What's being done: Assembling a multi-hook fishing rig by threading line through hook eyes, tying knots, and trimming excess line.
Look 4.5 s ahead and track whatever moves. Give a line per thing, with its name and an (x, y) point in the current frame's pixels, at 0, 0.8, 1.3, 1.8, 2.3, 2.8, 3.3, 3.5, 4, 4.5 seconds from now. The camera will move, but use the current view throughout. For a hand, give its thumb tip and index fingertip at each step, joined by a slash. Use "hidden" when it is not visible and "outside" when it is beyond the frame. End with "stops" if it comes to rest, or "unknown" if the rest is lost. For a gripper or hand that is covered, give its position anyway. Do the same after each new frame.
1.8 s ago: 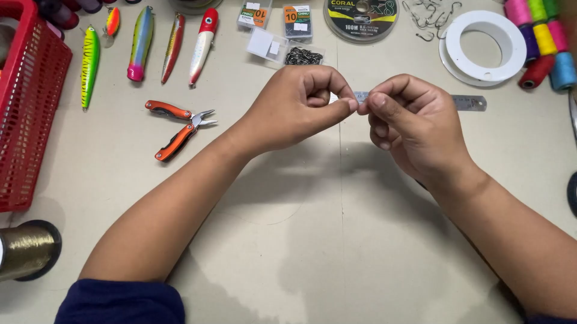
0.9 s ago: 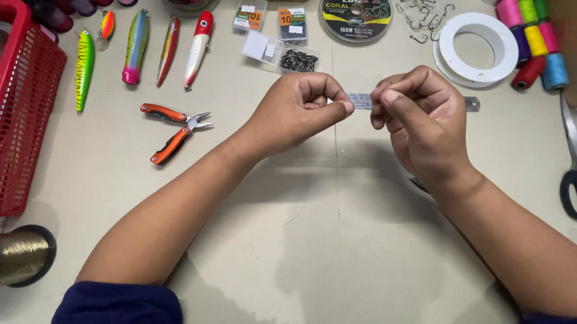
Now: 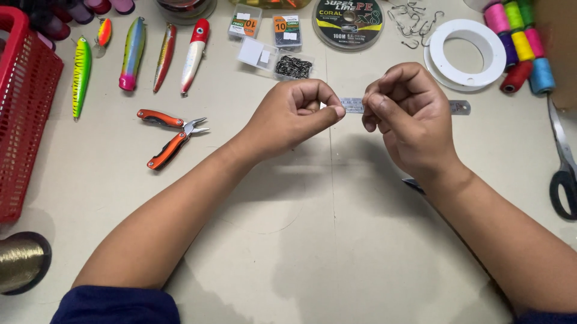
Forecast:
clear fishing line rig with hooks: (354, 106) (351, 95) (353, 95) (358, 94) (356, 95) (353, 94) (350, 95) (353, 98) (361, 107) (360, 100)
left hand: (342, 109)/(335, 117) (324, 83)/(337, 93) (326, 81)/(340, 92) (336, 90)/(338, 99) (333, 90)/(334, 97) (329, 85)/(328, 91) (329, 89)/(334, 88) (333, 98)/(339, 97) (344, 105)/(347, 114) (348, 96)/(323, 127)
right hand: (374, 98)/(383, 87) (379, 93)/(393, 84) (385, 90)/(402, 83) (388, 89)/(406, 84) (384, 93)/(401, 89) (380, 90)/(377, 70) (372, 94)/(365, 94) (393, 81)/(380, 96) (408, 82)/(403, 98) (377, 103)/(376, 117)

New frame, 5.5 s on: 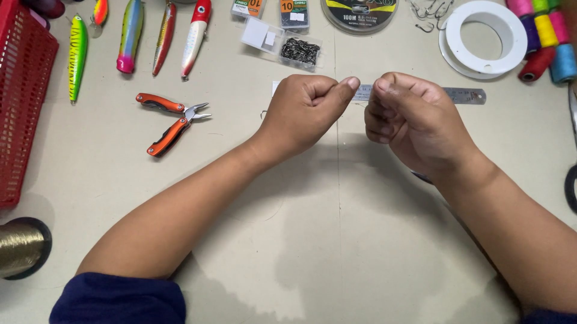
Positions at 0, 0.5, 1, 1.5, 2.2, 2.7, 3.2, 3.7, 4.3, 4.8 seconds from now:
clear fishing line rig with hooks: (368, 85) (364, 87) (372, 74) (352, 91) (350, 92) (362, 85) (365, 151) (329, 164) (303, 163) (305, 157)
left hand: (354, 80)/(314, 115) (349, 88)/(305, 105) (352, 73)/(321, 100) (322, 60)/(336, 79) (341, 60)/(359, 60) (316, 53)/(329, 68) (314, 105)/(328, 117) (305, 118)/(320, 126) (294, 108)/(309, 115) (293, 109)/(310, 116)
right hand: (381, 85)/(382, 107) (379, 86)/(405, 112) (410, 75)/(394, 84) (364, 86)/(369, 81) (354, 87)/(351, 80) (405, 63)/(397, 69) (427, 132)/(416, 132) (384, 159)/(383, 151) (307, 192)/(302, 185) (319, 177)/(321, 172)

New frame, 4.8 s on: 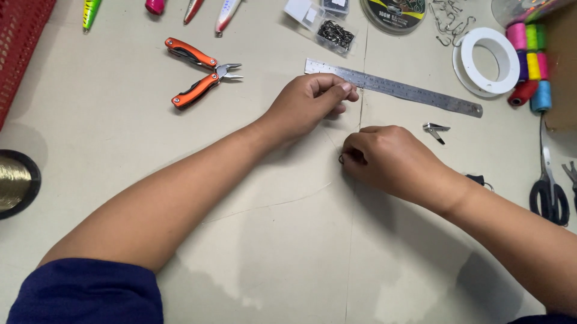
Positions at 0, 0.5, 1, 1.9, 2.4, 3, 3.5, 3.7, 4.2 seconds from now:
clear fishing line rig with hooks: (343, 135) (346, 134) (345, 141) (352, 130) (362, 125) (368, 130) (409, 145) (417, 156) (424, 167)
left hand: (348, 86)/(358, 97) (350, 85)/(358, 96) (352, 85)/(360, 96) (352, 84)/(360, 94) (366, 99)/(363, 104) (366, 131)/(367, 125) (328, 134)/(337, 71) (304, 127)/(320, 60) (320, 106)/(330, 53)
right hand: (351, 157)/(351, 154) (355, 156)/(356, 151) (350, 162)/(349, 158) (356, 146)/(346, 134) (365, 139)/(362, 119) (375, 127)/(372, 120) (487, 134)/(484, 127) (511, 149)/(512, 145) (503, 153)/(494, 149)

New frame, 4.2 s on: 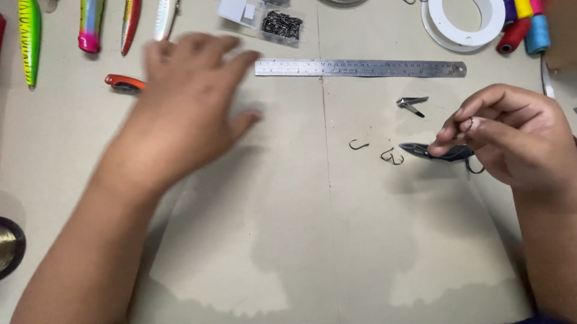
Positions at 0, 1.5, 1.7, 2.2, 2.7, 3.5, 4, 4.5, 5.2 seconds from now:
clear fishing line rig with hooks: (389, 153) (365, 150) (362, 151) (349, 103) (355, 96) (325, 95) (335, 95) (336, 97) (337, 105)
left hand: (257, 115)/(253, 58) (295, 96)/(298, 95) (287, 84)/(290, 87) (293, 60)/(291, 73) (293, 40)/(295, 65) (321, 62)/(330, 69) (330, 95)/(336, 102) (328, 92)/(333, 103) (323, 93)/(329, 105)
right hand: (470, 123)/(460, 121) (355, 124)/(355, 106) (352, 121)/(337, 145) (359, 74)/(353, 85) (362, 62)/(354, 63) (332, 99)/(328, 97) (343, 89)/(341, 86) (351, 90)/(342, 92) (346, 101)/(342, 104)

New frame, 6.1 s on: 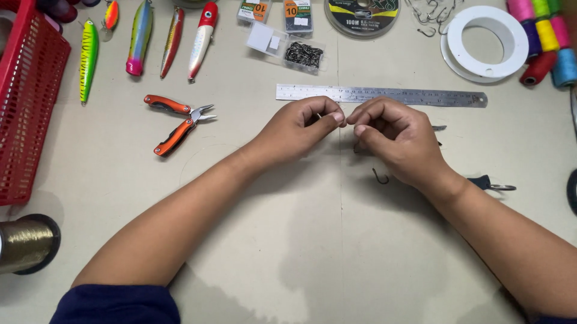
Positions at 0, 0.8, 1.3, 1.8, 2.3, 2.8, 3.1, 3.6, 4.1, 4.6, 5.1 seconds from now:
left hand: (336, 115)/(339, 125) (340, 127)/(344, 123) (338, 125)/(343, 122) (332, 119)/(338, 117) (339, 116)/(345, 115) (337, 115)/(339, 113) (339, 118)/(341, 115) (339, 122)/(343, 121) (335, 119)/(339, 117) (337, 119)/(341, 118) (339, 119)/(348, 106)
right hand: (357, 129)/(355, 130) (361, 120)/(359, 119) (358, 123)/(359, 108) (350, 126)/(350, 107) (349, 130)/(358, 85) (346, 127)/(345, 107) (353, 118)/(353, 112) (360, 114)/(357, 109) (354, 119)/(355, 114) (358, 121)/(351, 115) (357, 123)/(352, 118)

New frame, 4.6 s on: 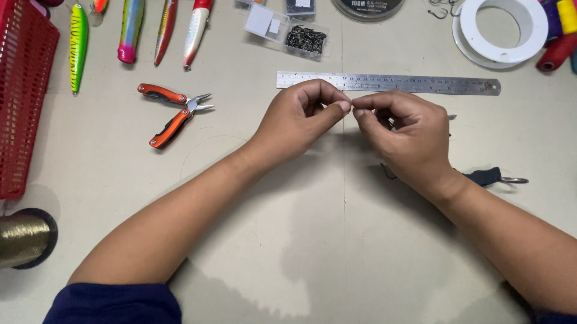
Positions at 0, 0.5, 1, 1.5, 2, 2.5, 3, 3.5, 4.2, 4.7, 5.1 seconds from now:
clear fishing line rig with hooks: (352, 107) (354, 110) (355, 112) (356, 109) (357, 114) (357, 120) (351, 112) (353, 113) (356, 117) (362, 109) (359, 108)
left hand: (341, 107)/(345, 106) (344, 107)/(353, 93) (347, 110)/(356, 106) (347, 103)/(356, 99) (349, 114)/(355, 113) (349, 122)/(355, 126) (345, 114)/(350, 116) (345, 114)/(349, 110) (348, 113)/(358, 107) (350, 111)/(356, 104) (346, 111)/(349, 107)
right hand: (363, 109)/(357, 103) (362, 111)/(357, 106) (364, 114)/(359, 110) (364, 110)/(360, 104) (362, 110)/(360, 106) (363, 114)/(359, 110) (368, 114)/(358, 115) (362, 111)/(361, 109) (363, 114)/(355, 117) (371, 106)/(366, 107) (373, 99)/(372, 97)

